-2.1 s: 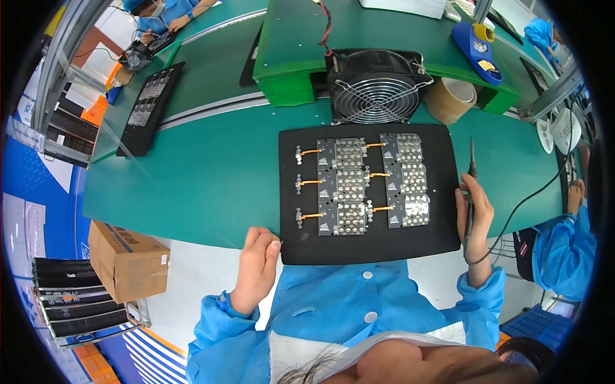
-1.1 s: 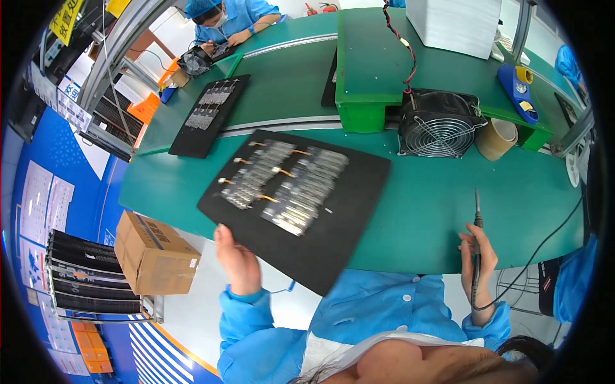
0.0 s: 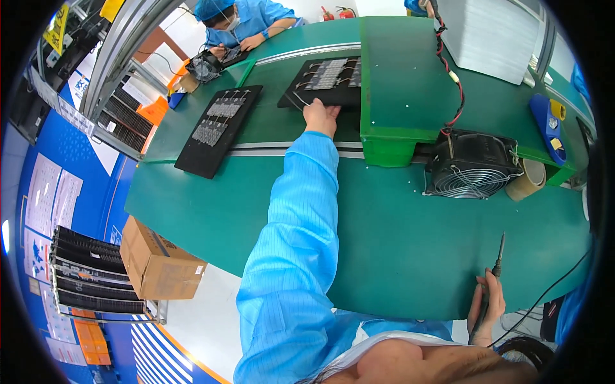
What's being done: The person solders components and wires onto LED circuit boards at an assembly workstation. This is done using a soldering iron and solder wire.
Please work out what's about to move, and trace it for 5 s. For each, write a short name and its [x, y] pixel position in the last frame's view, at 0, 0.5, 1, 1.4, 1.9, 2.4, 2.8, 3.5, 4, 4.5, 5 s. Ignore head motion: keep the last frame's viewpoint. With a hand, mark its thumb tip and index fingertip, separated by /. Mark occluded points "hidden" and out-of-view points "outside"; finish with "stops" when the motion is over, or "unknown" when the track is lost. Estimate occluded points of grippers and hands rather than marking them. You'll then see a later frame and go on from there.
black foam tray with LED circuit boards: [334, 81] [346, 87] stops
black foam tray with LED circuit boards: [218, 128] [218, 128] [231, 128] [236, 182] [281, 247] [301, 204] [318, 222] [379, 265] [434, 261] stops
soldering iron: [490, 285] [489, 283] [496, 283] [492, 280] [489, 282] [485, 285] [469, 291] [464, 296] [515, 276] [491, 287] [453, 287]
solder wire: [293, 100] [175, 156] [202, 159] [221, 223] [278, 213] [226, 109] [233, 184] [189, 163] [294, 165] [330, 130] [368, 191]
left hand: [306, 96]/[309, 95] [189, 159]/[188, 155] [225, 162]/[223, 158] [261, 226]/[263, 213] [343, 321]/[361, 314] [233, 160]/[234, 153] [236, 191]/[235, 193] [274, 275]/[278, 263] [344, 289]/[341, 285] [407, 299]/[408, 284] [420, 307]/[422, 303]
right hand: [483, 288]/[488, 272] [482, 286]/[487, 270] [487, 286]/[492, 269] [485, 283]/[490, 267] [482, 282]/[487, 267] [478, 287]/[481, 274] [459, 289]/[464, 275] [454, 296]/[461, 281] [507, 273]/[516, 258] [468, 304]/[480, 274] [442, 301]/[437, 278]

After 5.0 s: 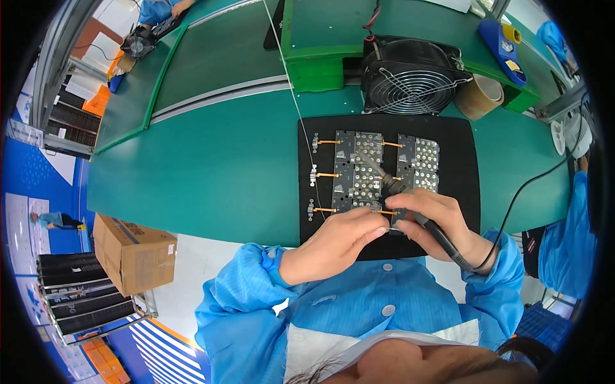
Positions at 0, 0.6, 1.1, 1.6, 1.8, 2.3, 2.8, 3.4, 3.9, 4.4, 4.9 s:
soldering iron: [413, 206] [413, 179] [409, 162] [408, 163] [407, 164] [406, 164] [407, 162] [408, 163] [408, 162] [410, 160] [430, 163]
solder wire: [298, 115] [206, 129] [214, 128] [216, 129] [217, 129] [225, 123] [236, 121] [240, 117] [239, 118] [241, 118] [227, 121]
left hand: [381, 234]/[383, 229] [301, 177]/[305, 169] [297, 157]/[299, 153] unknown
right hand: [405, 225]/[392, 197] [394, 189]/[379, 161] [384, 178]/[384, 141] [382, 180]/[382, 143] [382, 181]/[382, 145] [382, 182]/[382, 145] [383, 178]/[383, 142] [384, 179]/[383, 143] [385, 178]/[384, 144] [386, 177]/[385, 142] [408, 174]/[408, 146]

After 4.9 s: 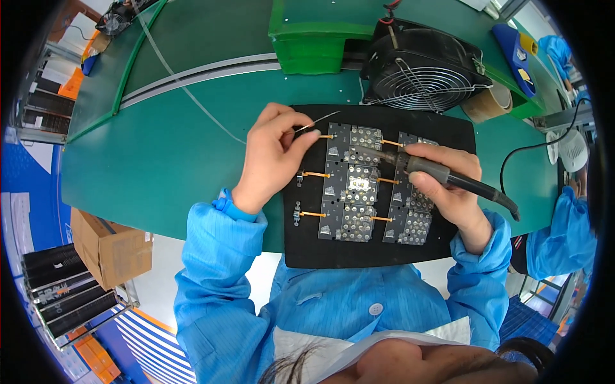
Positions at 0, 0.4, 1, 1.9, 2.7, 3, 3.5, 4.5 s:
soldering iron: [434, 171] [517, 188] [484, 180] [403, 211] [406, 209] [408, 207] [410, 204] [411, 201]
solder wire: [200, 106] [100, 112] [171, 136] [210, 137] [221, 123] stops
left hand: [309, 135]/[308, 127] [273, 163]/[273, 163] [274, 183]/[274, 178] [304, 183]/[303, 180] [316, 173]/[318, 168] stops
right hand: [409, 182]/[411, 149] [511, 183]/[513, 165] [468, 175]/[479, 151] [377, 216]/[380, 187] [378, 215]/[382, 184] [381, 214]/[383, 181] stops

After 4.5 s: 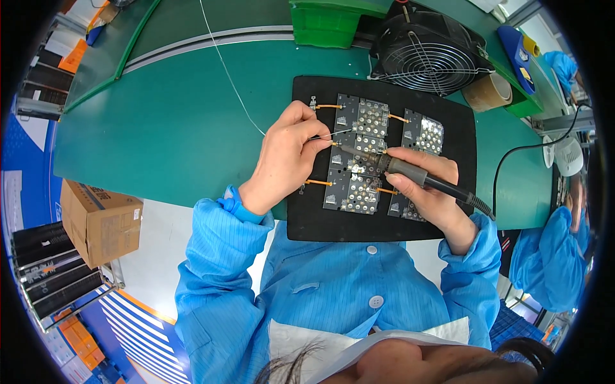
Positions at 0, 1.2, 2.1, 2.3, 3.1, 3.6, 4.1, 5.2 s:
soldering iron: [415, 174] [526, 154] [409, 217] [406, 216] [407, 213] [408, 213] [408, 212] [411, 207]
solder wire: [232, 84] [182, 86] [216, 121] [217, 118] [206, 112] [217, 105] [213, 102] [211, 102]
left hand: [323, 141]/[324, 136] [266, 162]/[264, 163] [288, 189]/[293, 187] [290, 189]/[294, 187] [312, 181]/[315, 172] stops
right hand: [387, 181]/[389, 151] [517, 142]/[523, 129] [379, 218]/[384, 193] [377, 218]/[381, 193] [380, 215]/[382, 189] stops

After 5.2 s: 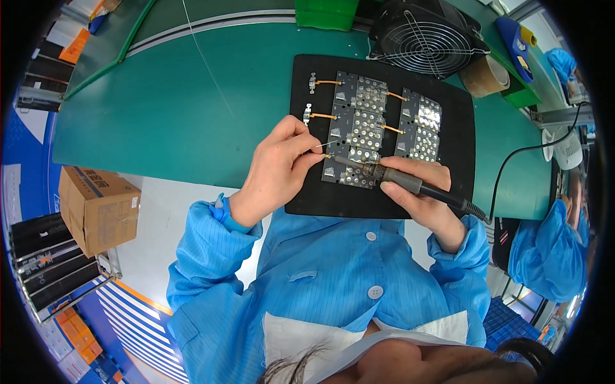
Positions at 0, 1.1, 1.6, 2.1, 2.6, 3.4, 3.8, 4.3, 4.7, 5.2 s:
soldering iron: [410, 182] [424, 196] [496, 177] [509, 135] [465, 166] [461, 144] stops
solder wire: [213, 77] [179, 60] [208, 52] [345, 28] [328, 28] [262, 15] [273, 19] [277, 28] [283, 29] [284, 32]
left hand: [315, 156]/[316, 151] [295, 156]/[298, 149] [284, 112]/[290, 118] [410, 150]/[413, 154] [416, 174]/[426, 168] [366, 97]/[371, 91] [375, 97]/[380, 91] [377, 102]/[382, 91] [378, 104]/[383, 96] [381, 103]/[384, 96]
right hand: [382, 189]/[383, 163] [392, 198]/[398, 168] [486, 179]/[489, 154] [500, 118]/[504, 101] [447, 177]/[454, 143] [437, 143]/[442, 118] stops

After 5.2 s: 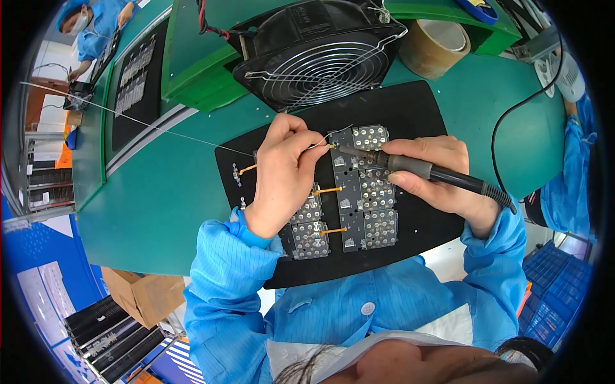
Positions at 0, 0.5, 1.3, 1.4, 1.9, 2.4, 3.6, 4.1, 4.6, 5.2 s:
soldering iron: [422, 169] [423, 167] [502, 146] [514, 130] [465, 176] [421, 212] [422, 213] [424, 210] [426, 207] [443, 200]
solder wire: [190, 138] [193, 139] [171, 141] [165, 147] [169, 173] [177, 177] [196, 163] stops
left hand: [321, 149]/[319, 142] [322, 148]/[321, 140] [288, 157]/[287, 154] [285, 169]/[285, 166] [292, 201]/[291, 198] [298, 204]/[297, 201] [328, 184]/[325, 180] [328, 184]/[327, 180] unknown
right hand: [390, 184]/[388, 148] [391, 185]/[390, 149] [482, 137]/[483, 112] [497, 119]/[504, 97] [439, 176]/[447, 148] [393, 218]/[396, 189] [394, 218]/[396, 191] [393, 217]/[396, 190] [395, 215]/[397, 187] [414, 206]/[416, 179]

